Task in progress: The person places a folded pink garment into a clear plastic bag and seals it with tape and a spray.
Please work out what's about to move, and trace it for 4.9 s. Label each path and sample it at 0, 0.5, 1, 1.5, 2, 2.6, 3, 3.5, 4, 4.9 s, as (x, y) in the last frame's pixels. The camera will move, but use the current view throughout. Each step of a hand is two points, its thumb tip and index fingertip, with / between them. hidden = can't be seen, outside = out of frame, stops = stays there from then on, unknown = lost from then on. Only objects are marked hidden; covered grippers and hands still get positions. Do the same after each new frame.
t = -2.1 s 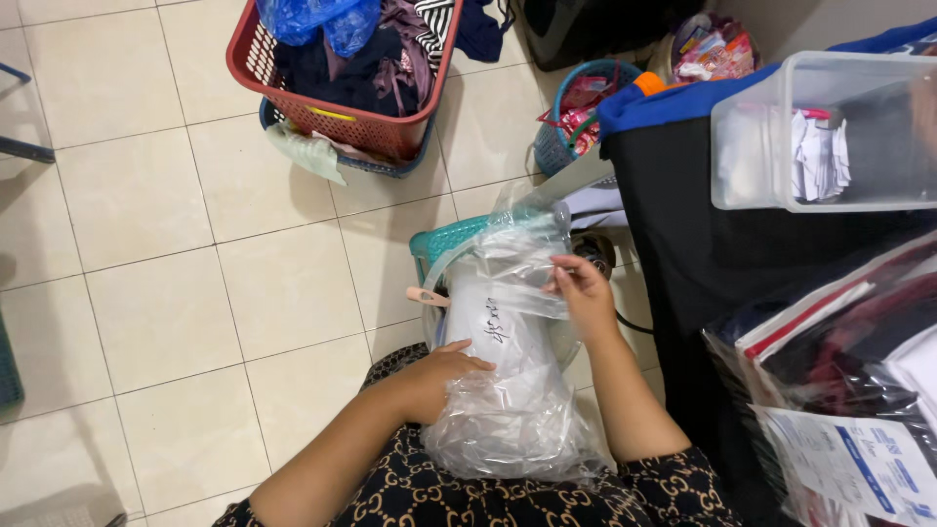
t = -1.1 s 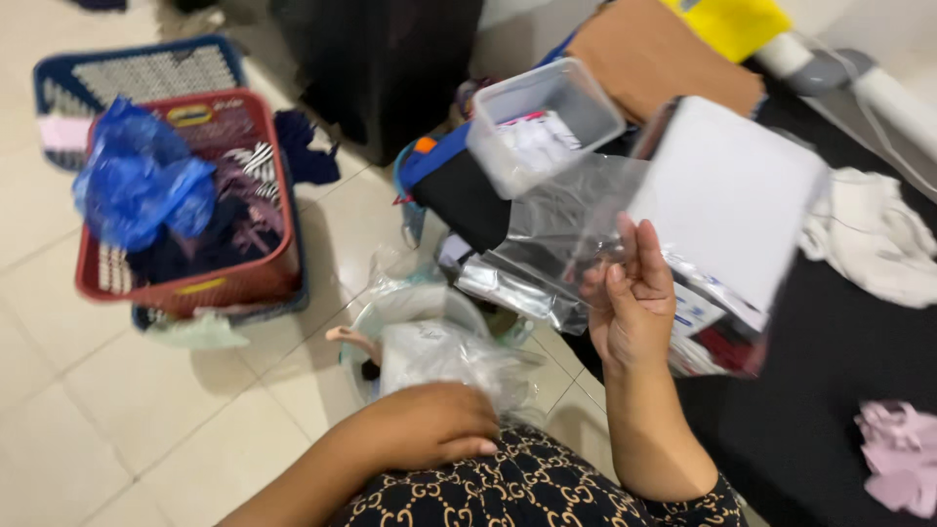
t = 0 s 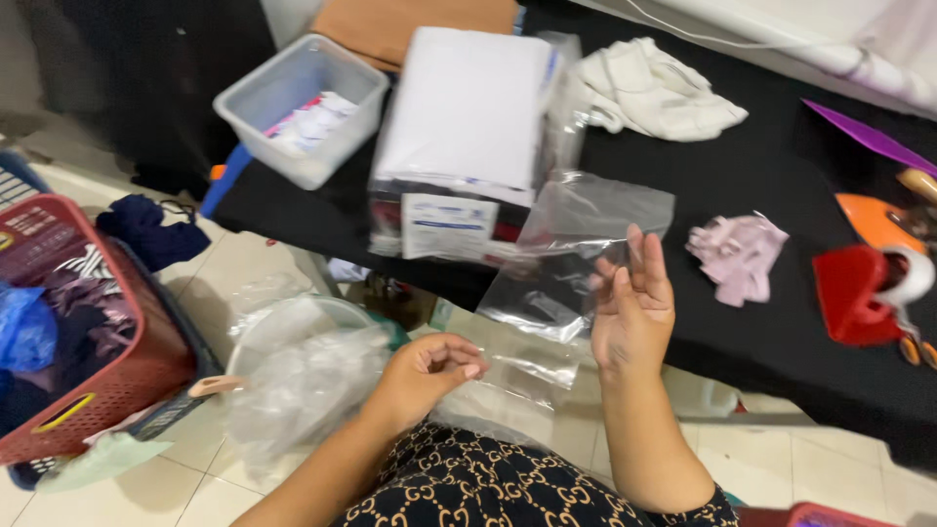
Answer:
small clear plastic bag: (564, 278) (643, 334) (639, 233) (650, 186) (654, 183) (654, 183) (654, 183) (656, 183) (683, 223) (639, 212)
pink garment with straps: (736, 256) (736, 256) (736, 256) (703, 260) (719, 270) (731, 245) (701, 265) (733, 268) (702, 317) (686, 304)
left hand: (476, 367)/(475, 355) (579, 391)/(576, 398) (632, 267)/(631, 264) (628, 235)/(614, 203) (708, 239)/(707, 235) (723, 230)/(685, 226) (643, 255)/(656, 241) (640, 232)/(640, 234) (696, 284)/(677, 291) (673, 266)/(659, 271)
right hand: (616, 275)/(649, 240) (682, 306)/(686, 282) (753, 205)/(784, 183) (718, 266)/(734, 263) (711, 278)/(720, 259) (726, 254)/(732, 246) (698, 277)/(703, 263) (732, 275)/(724, 267) (715, 336)/(709, 293) (691, 313)/(681, 282)

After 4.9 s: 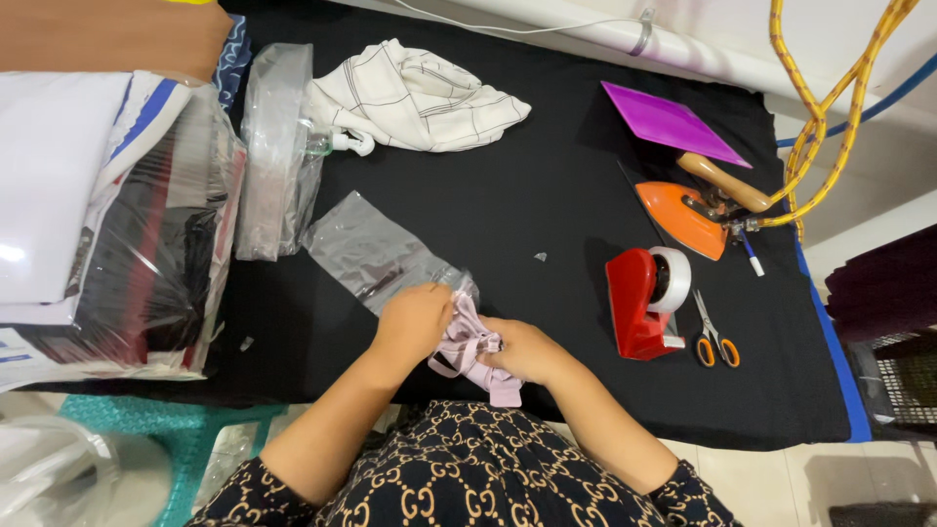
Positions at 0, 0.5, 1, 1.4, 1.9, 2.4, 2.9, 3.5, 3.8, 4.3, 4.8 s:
small clear plastic bag: (381, 259) (401, 263) (389, 276) (374, 274) (443, 228) (497, 223) (496, 220) (489, 220) (465, 231) (436, 234) (455, 237)
pink garment with straps: (471, 348) (481, 357) (490, 362) (483, 355) (494, 325) (492, 273) (492, 265) (493, 251) (474, 264) (460, 262) (481, 270)
left hand: (451, 307)/(442, 312) (449, 323)/(445, 317) (442, 341)/(445, 333) (474, 331)/(472, 321) (500, 290)/(504, 284) (476, 274)/(457, 252) (476, 266)/(464, 265) (479, 297)/(476, 297) (456, 256)/(425, 253) (474, 251)/(435, 253) (495, 274)/(456, 260)
right hand: (471, 361)/(468, 321) (483, 348)/(476, 323) (485, 347)/(478, 337) (472, 345)/(477, 327) (488, 314)/(494, 298) (499, 276)/(524, 268) (492, 272)/(510, 280) (497, 268)/(512, 276) (479, 270)/(506, 289) (478, 319)/(493, 306) (503, 301)/(515, 303)

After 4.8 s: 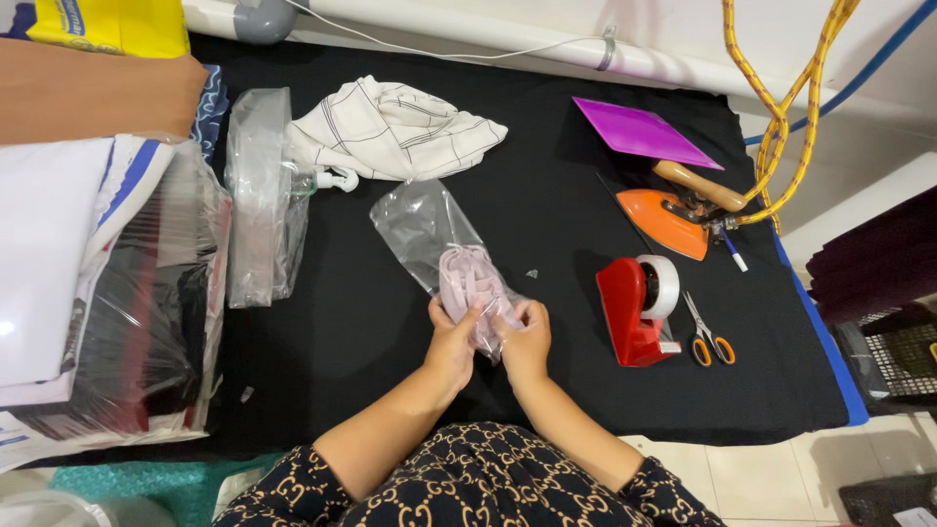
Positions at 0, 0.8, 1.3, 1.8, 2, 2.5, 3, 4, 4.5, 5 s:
small clear plastic bag: (444, 261) (461, 281) (459, 282) (467, 271) (464, 269) (471, 268) (489, 270) (475, 271) stops
left hand: (486, 293)/(446, 282) (486, 316)/(460, 302) (453, 328)/(411, 276) (465, 362)/(477, 322) (467, 363)/(481, 330) (455, 338)/(456, 333) (450, 318)/(454, 317) (493, 379)/(482, 351) (503, 353)/(500, 346) (502, 352)/(500, 347)
right hand: (497, 318)/(508, 319) (493, 321)/(508, 319) (512, 342)/(512, 320) (523, 369)/(513, 360) (513, 360)/(513, 346) (493, 353)/(484, 339) (512, 328)/(504, 323) (501, 360)/(511, 357) (501, 355)/(513, 348) (504, 349)/(509, 350)

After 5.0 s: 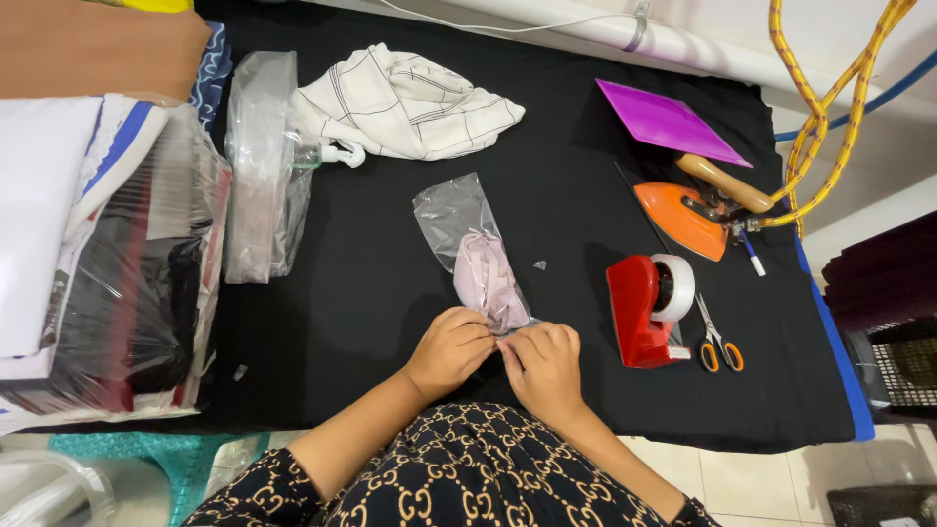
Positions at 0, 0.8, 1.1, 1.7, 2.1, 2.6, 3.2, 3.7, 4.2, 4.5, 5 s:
small clear plastic bag: (474, 259) (479, 262) (492, 264) (492, 266) (489, 265) (490, 265) (495, 263) (502, 265) (499, 265) (497, 263) (491, 265)
left hand: (499, 347)/(497, 341) (471, 350)/(460, 344) (455, 323)/(454, 335) (451, 348)/(458, 331) (453, 348)/(459, 341) (447, 332)/(451, 333) (434, 331)/(437, 330) (492, 350)/(484, 336) (498, 352)/(498, 347) (498, 356)/(508, 353) (502, 355)/(499, 338)
right hand: (500, 344)/(506, 345) (510, 355)/(503, 342) (516, 331)/(508, 325) (510, 345)/(506, 332) (508, 351)/(507, 340) (512, 348)/(506, 340) (509, 339)/(506, 336) (513, 337)/(511, 333) (515, 338)/(519, 326) (515, 337)/(515, 333) (510, 349)/(508, 344)

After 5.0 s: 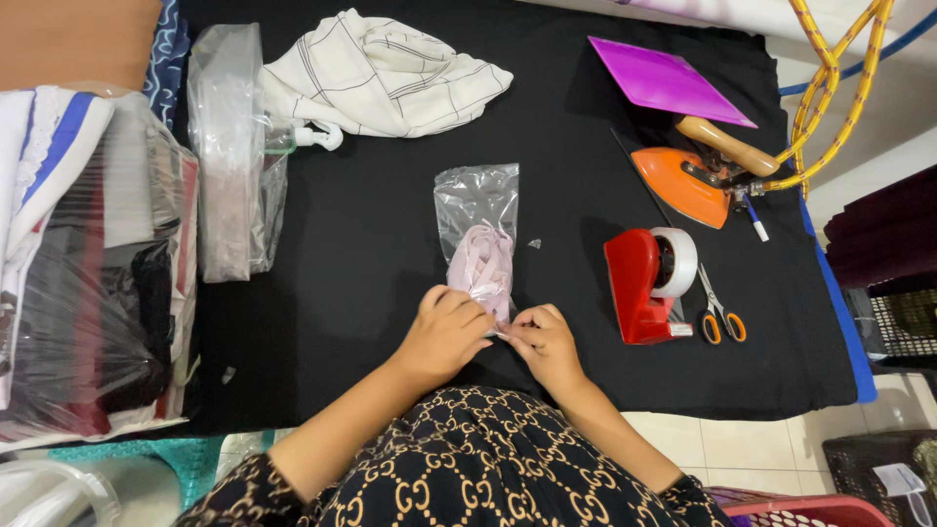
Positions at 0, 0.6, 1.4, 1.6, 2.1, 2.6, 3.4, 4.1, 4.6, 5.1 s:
small clear plastic bag: (479, 249) (480, 255) (481, 258) (482, 258) (483, 254) (486, 254) (466, 250) (504, 250) (508, 251) (511, 252)
pink garment with straps: (480, 271) (480, 279) (481, 280) (481, 280) (480, 276) (481, 275) (471, 271) (503, 270) stops
left hand: (495, 341)/(491, 324) (450, 334)/(462, 335) (464, 344)/(467, 342) (464, 354)/(466, 344) (455, 330)/(450, 324) (451, 320)/(445, 323) (451, 333)/(465, 326) (468, 323)/(484, 319) stops
right hand: (502, 334)/(501, 329) (505, 335)/(502, 329) (505, 342)/(502, 342) (507, 345)/(499, 342) (497, 330)/(500, 319) (497, 322)/(500, 323) (545, 316)/(547, 316) (691, 324)/(687, 324) (618, 355)/(607, 352) (516, 326)/(528, 309)

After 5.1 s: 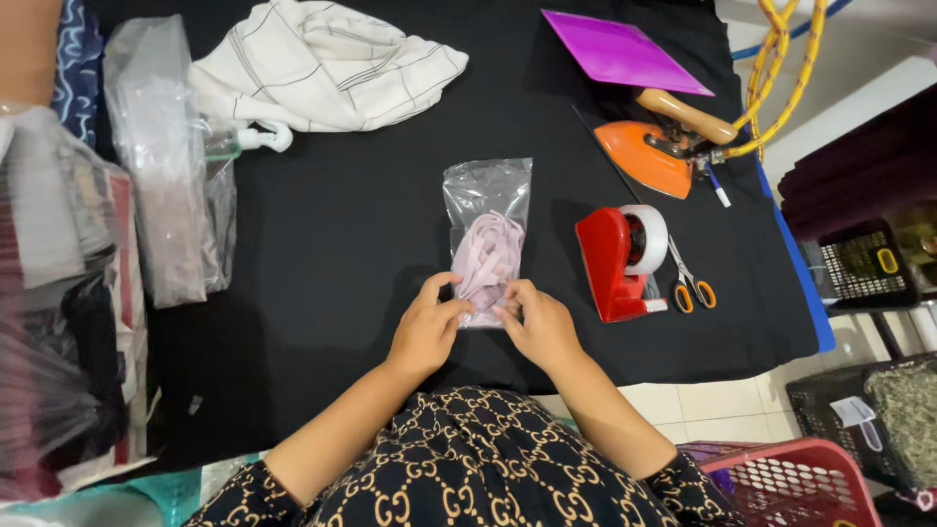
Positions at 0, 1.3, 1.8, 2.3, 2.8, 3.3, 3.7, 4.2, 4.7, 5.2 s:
small clear plastic bag: (488, 243) (489, 242) (483, 245) (486, 241) (482, 237) (478, 252) (467, 260) (458, 261) (444, 275) (373, 260)
pink garment with straps: (488, 261) (489, 260) (487, 263) (489, 254) (486, 252) (481, 266) (467, 278) (461, 279) (436, 294) (363, 231)
left hand: (454, 319)/(470, 314) (457, 308)/(448, 306) (458, 315)/(458, 311) (461, 312)/(461, 305) (461, 312)/(462, 309) (452, 318)/(451, 316) (462, 220)/(451, 223) (470, 232)/(463, 218) (464, 237)/(454, 244) (363, 302)/(379, 293)
right hand: (498, 317)/(509, 299) (653, 287)/(647, 292) (647, 318)/(639, 323) (475, 309)/(485, 270) (471, 305)/(489, 283) (503, 294)/(521, 293) (477, 208)/(478, 210) (478, 226)/(479, 215) (467, 237)/(467, 239) (430, 293)/(399, 295)

